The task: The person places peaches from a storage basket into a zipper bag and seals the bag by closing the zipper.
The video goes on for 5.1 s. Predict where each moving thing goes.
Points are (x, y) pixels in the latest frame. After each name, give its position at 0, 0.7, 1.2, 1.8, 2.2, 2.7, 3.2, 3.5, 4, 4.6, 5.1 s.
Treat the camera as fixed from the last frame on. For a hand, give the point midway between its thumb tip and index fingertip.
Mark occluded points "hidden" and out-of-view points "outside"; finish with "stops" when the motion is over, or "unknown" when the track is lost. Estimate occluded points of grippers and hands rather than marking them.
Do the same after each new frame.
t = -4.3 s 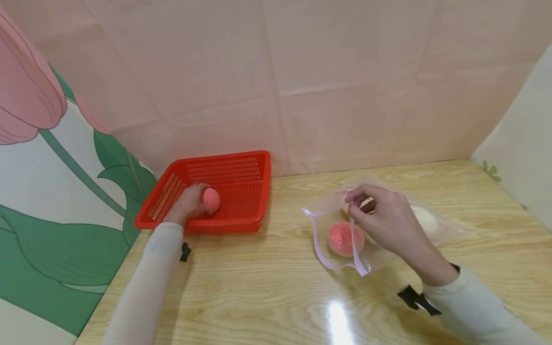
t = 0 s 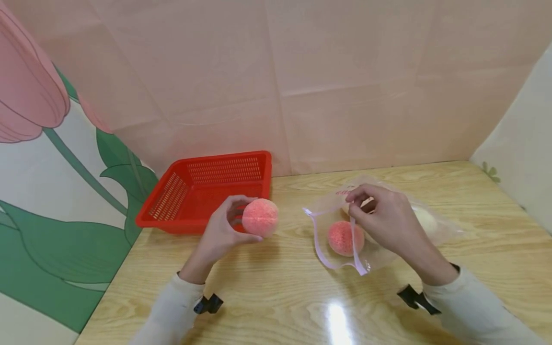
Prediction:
pink peach: (260, 218) (285, 237) (310, 249) (321, 244) (325, 242) (329, 238) (331, 233) (333, 239) (334, 248) (333, 244) (346, 247)
left hand: (268, 218) (294, 238) (318, 250) (329, 245) (333, 245) (338, 240) (342, 236) (343, 242) (343, 249) (342, 246) (356, 250)

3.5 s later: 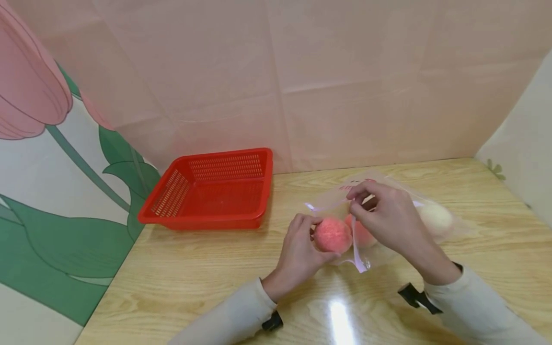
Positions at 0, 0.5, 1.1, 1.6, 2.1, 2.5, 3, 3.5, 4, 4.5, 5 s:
pink peach: (333, 237) (334, 246) (333, 242) (346, 245) (339, 241) (340, 238) (353, 246) (345, 236) (354, 238) (360, 240) (360, 240)
left hand: (343, 239) (343, 247) (342, 244) (356, 248) (350, 243) (352, 240) (361, 251) (355, 238) (357, 238) (344, 235) (315, 209)
right hand: (361, 204) (360, 204) (360, 204) (361, 203) (362, 203) (362, 203) (361, 203) (362, 204) (362, 204) (361, 204) (350, 217)

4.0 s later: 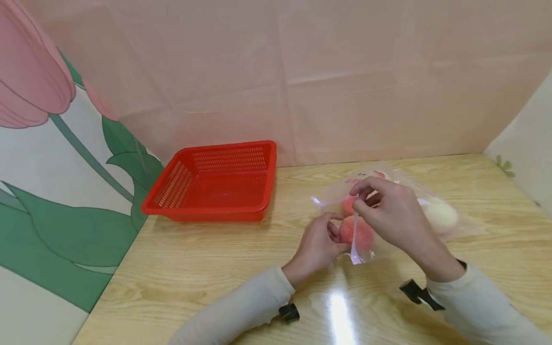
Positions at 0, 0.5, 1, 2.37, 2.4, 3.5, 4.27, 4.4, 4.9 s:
pink peach: (357, 234) (364, 236) (364, 236) (362, 236) (363, 236) (371, 229) (361, 214) stops
clear zipper bag: (383, 212) (383, 212) (378, 214) (377, 219) (377, 219) (361, 218) (344, 211) stops
left hand: (360, 234) (347, 230) (318, 203) (320, 200) (320, 200) (320, 246) (323, 259) (321, 260) (315, 253)
right hand: (366, 199) (365, 200) (354, 212) (366, 232) (367, 232) (388, 227) (374, 215) (374, 214) (413, 234)

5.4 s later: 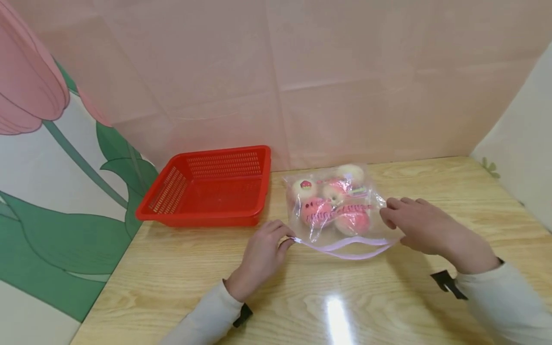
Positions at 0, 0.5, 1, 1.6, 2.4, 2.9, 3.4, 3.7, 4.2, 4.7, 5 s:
pink peach: (352, 219) (349, 217) (345, 205) (347, 211) (345, 210) (342, 217) (344, 211) stops
clear zipper bag: (337, 209) (335, 206) (333, 194) (333, 200) (331, 198) (329, 201) (332, 201) stops
left hand: (305, 241) (305, 238) (291, 224) (294, 231) (286, 224) stops
right hand: (408, 235) (405, 227) (406, 202) (406, 205) (400, 211) (371, 228) (297, 228) (287, 225) (288, 228) (294, 229) (298, 227)

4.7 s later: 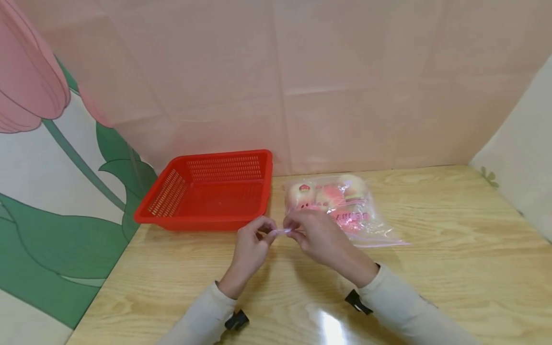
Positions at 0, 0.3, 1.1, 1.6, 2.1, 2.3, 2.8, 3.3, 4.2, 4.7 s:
left hand: (288, 231) (287, 230) (294, 236) (293, 235) (292, 234) (293, 235) (292, 241) stops
right hand: (296, 234) (300, 233) (297, 239) (301, 238) (309, 236) (312, 236) (316, 240) (319, 241) (332, 240) (338, 241)

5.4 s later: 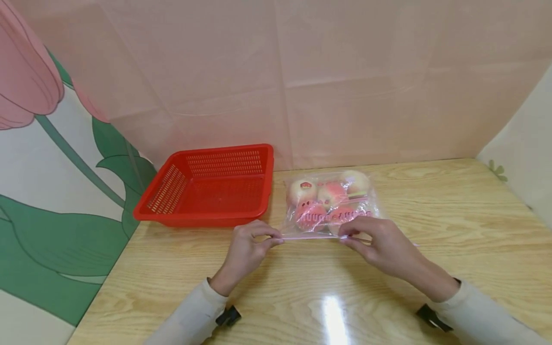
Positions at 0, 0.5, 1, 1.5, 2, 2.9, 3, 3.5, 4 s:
right hand: (352, 240) (359, 239) (365, 239) (365, 240) (369, 241) (378, 240) (379, 241) (383, 242) (385, 242)

